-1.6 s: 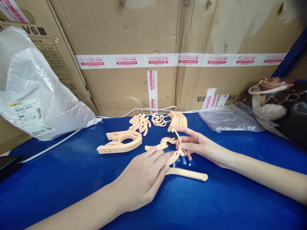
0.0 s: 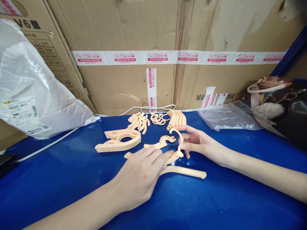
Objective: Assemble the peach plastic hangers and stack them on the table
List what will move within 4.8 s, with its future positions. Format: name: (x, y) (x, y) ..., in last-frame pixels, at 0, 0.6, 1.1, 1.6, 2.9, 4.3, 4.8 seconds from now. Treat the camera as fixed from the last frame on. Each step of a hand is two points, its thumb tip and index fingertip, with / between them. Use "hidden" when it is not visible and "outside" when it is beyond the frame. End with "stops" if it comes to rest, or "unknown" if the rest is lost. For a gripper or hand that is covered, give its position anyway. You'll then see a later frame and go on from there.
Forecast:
peach hanger hook: (180, 135) (182, 134) (182, 132) (182, 134) (183, 135) (158, 130) (158, 134)
peach hanger arm: (169, 160) (169, 160) (170, 160) (170, 161) (169, 162) (138, 176) (138, 180)
peach hanger arm: (184, 171) (184, 171) (184, 171) (184, 171) (184, 171) (175, 165) (179, 158)
left hand: (161, 168)/(175, 155) (162, 167)/(173, 155) (168, 167)/(171, 155) (164, 165)/(170, 154) (162, 167)/(171, 155) (161, 144)/(162, 145) (164, 147)/(161, 150)
right hand: (179, 146)/(174, 132) (179, 145)/(175, 130) (179, 142)/(174, 126) (178, 143)/(173, 127) (179, 147)/(175, 129) (177, 169)/(175, 169) (176, 163)/(174, 163)

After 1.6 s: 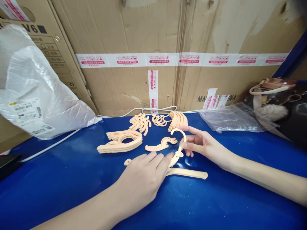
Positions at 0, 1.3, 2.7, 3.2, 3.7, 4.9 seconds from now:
peach hanger hook: (184, 135) (185, 137) (160, 132) (160, 135) (162, 138) (169, 138)
peach hanger arm: (172, 163) (171, 164) (140, 178) (140, 182) (140, 185) (155, 172)
peach hanger arm: (186, 172) (186, 172) (177, 167) (181, 160) (180, 166) (177, 168)
left hand: (166, 167)/(172, 156) (164, 169)/(173, 157) (164, 146)/(164, 147) (166, 149)/(164, 152) (168, 154)/(163, 158) (167, 156)/(163, 167)
right hand: (180, 145)/(175, 129) (181, 149)/(177, 130) (179, 171)/(177, 171) (178, 165)/(176, 165) (180, 170)/(178, 166) (176, 172)/(194, 178)

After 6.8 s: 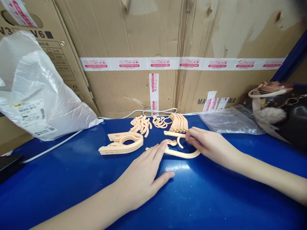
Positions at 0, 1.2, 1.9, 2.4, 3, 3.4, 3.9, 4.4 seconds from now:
peach hanger hook: (179, 139) (177, 145) (184, 139) (182, 142) (180, 146) (180, 145) (176, 139) (168, 144)
peach hanger arm: (177, 154) (172, 158) (180, 161) (179, 164) (179, 163) (178, 165) (179, 162) (183, 171)
peach hanger arm: (180, 135) (177, 141) (188, 133) (185, 136) (184, 141) (184, 141) (179, 133) (170, 138)
small peach hanger clip: (168, 142) (159, 149) (161, 156) (160, 158) (159, 156) (159, 156) (157, 155) (154, 157)
left hand: (173, 172)/(170, 143) (154, 153)/(156, 144) (159, 160)/(158, 167) (163, 168)/(162, 176) (168, 167)/(161, 170) (166, 167)/(160, 170) (168, 168)/(161, 172) (177, 191)/(163, 187)
right hand: (192, 139)/(188, 142) (178, 162)/(179, 159) (182, 164)/(178, 161) (182, 168)/(173, 162) (180, 170)/(172, 165) (181, 171)/(175, 169) (184, 164)/(180, 157) (185, 146)/(177, 145)

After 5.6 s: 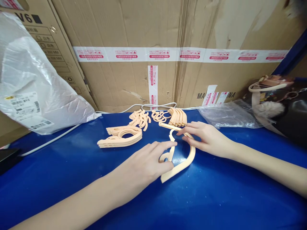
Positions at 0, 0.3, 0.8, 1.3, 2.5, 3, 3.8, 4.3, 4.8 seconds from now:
peach hanger hook: (171, 133) (172, 131) (171, 134) (171, 138) (173, 174) (161, 164) hidden hidden hidden
peach hanger arm: (180, 167) (175, 169) (178, 167) (179, 170) (160, 207) (164, 144) (146, 147) stops
peach hanger arm: (176, 128) (176, 128) (175, 130) (176, 134) (181, 188) (166, 168) (171, 168) (169, 159) (172, 158)
small peach hanger clip: (167, 156) (169, 155) (156, 148) (151, 149) (165, 165) (165, 148) hidden hidden hidden
small peach hanger clip: hidden hidden hidden hidden (203, 125) (186, 155) (181, 144) (182, 151) (183, 153)
left hand: (161, 164)/(167, 172) (156, 164)/(175, 169) (170, 174)/(176, 169) (171, 175)/(181, 169) (163, 171)/(162, 165) (155, 152)/(157, 154) (177, 172)/(171, 172) (173, 161)/(170, 162) (173, 162)/(171, 165)
right hand: (185, 137)/(178, 136) (184, 138)/(180, 137) (183, 139)/(185, 137) (184, 142)/(186, 141) (198, 110)/(191, 113) (183, 159)/(181, 163) (183, 146)/(181, 152) (183, 152)/(187, 162) (184, 156)/(183, 158)

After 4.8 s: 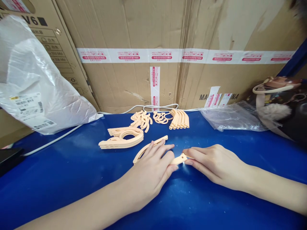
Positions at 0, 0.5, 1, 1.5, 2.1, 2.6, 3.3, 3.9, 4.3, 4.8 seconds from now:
peach hanger hook: hidden hidden hidden hidden hidden (164, 158) (172, 166) (180, 162) (174, 158) (175, 140)
peach hanger arm: (145, 148) (145, 149) (145, 148) (145, 148) (147, 147) (164, 140) (166, 143) (165, 176) (177, 181) (175, 163)
peach hanger arm: (175, 162) (176, 163) (177, 165) (177, 167) (173, 169) (173, 181) (178, 185) (191, 173) (182, 155) (182, 136)
small peach hanger clip: hidden hidden hidden hidden hidden hidden hidden (163, 156) (162, 169) (164, 156)
small peach hanger clip: (186, 157) (188, 161) (193, 166) (194, 168) (197, 167) (185, 157) (183, 153) (181, 150) (166, 156) hidden
left hand: (176, 166)/(173, 169) (176, 168)/(176, 169) (177, 171)/(176, 174) (176, 172)/(175, 176) (177, 169)/(174, 171) (162, 164)/(175, 155) (167, 160)/(182, 157) (154, 161)/(176, 151) (167, 185)/(175, 151) (173, 173)/(173, 138)
right hand: (187, 160)/(186, 162) (189, 164)/(183, 160) (189, 169)/(184, 164) (188, 168)/(188, 168) (196, 173)/(193, 173) (198, 169)/(192, 180) (200, 182)/(176, 181) (187, 156)/(183, 153) (186, 156)/(185, 151) (190, 148)/(192, 156)

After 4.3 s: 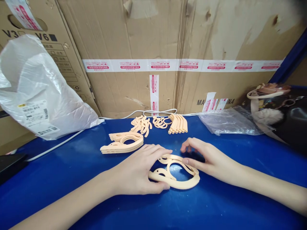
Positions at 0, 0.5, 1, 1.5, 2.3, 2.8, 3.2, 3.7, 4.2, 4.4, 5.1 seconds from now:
peach hanger hook: (173, 162) (173, 145) (173, 146) (162, 137) (126, 136) stops
peach hanger arm: (175, 184) (173, 167) (173, 169) (164, 156) (124, 146) (125, 145) (126, 144) (126, 144) (124, 145) stops
peach hanger arm: (179, 159) (179, 141) (179, 142) (168, 134) (128, 132) (128, 131) (128, 131) (129, 131) (127, 131) stops
small peach hanger clip: (161, 172) (163, 159) (163, 161) (152, 151) hidden hidden hidden hidden hidden (114, 142) (114, 142)
left hand: (166, 188)/(173, 155) (171, 175)/(171, 143) (172, 180)/(173, 143) (157, 158)/(166, 132) (122, 141)/(127, 127) (121, 145)/(126, 128) (121, 145)/(126, 126) (122, 145)/(126, 126) (118, 146)/(124, 123) (109, 130)/(114, 126) (115, 137)/(116, 134)
right hand: (183, 160)/(182, 155) (186, 152)/(189, 159) (186, 155)/(190, 159) (191, 140)/(179, 147) unknown

